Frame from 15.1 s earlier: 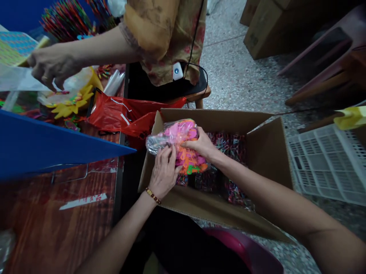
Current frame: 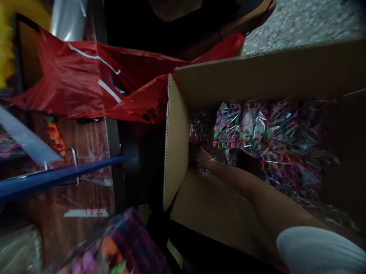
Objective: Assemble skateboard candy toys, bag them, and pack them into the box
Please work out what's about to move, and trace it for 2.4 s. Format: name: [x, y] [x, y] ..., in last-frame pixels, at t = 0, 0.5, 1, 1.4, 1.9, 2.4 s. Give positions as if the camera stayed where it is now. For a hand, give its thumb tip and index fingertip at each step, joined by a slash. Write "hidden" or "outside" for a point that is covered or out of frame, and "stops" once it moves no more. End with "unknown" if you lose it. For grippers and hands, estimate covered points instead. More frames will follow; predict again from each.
clear bag of colorful skateboard candy toys: hidden hidden outside [217, 257] [223, 245] outside
right hand: [198, 166]/[197, 163] [235, 253]/[195, 190] outside/[215, 190] outside/[222, 170] outside/[262, 151] unknown

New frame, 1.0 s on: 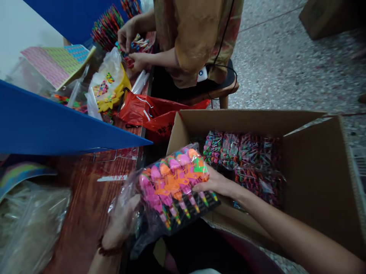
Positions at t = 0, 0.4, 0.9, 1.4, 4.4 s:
clear bag of colorful skateboard candy toys: [173, 190] [180, 179] [183, 173] [185, 185] [180, 141]
left hand: [143, 187]/[132, 165] [154, 187]/[161, 162] [127, 178]/[123, 161] [148, 202]/[157, 181] [180, 147]/[166, 128]
right hand: [193, 190]/[187, 160] [197, 180]/[190, 150] [205, 179]/[203, 142] [211, 185]/[198, 152] [214, 158]/[213, 163]

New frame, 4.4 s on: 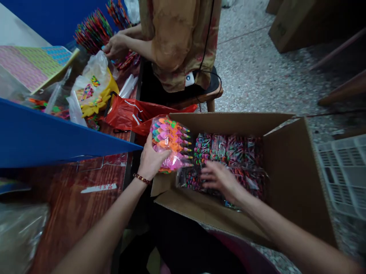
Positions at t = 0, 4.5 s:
clear bag of colorful skateboard candy toys: [170, 145] [186, 163]
left hand: [171, 150]/[156, 132] [186, 166]/[188, 155]
right hand: [204, 159]/[204, 164] [189, 185]/[187, 181]

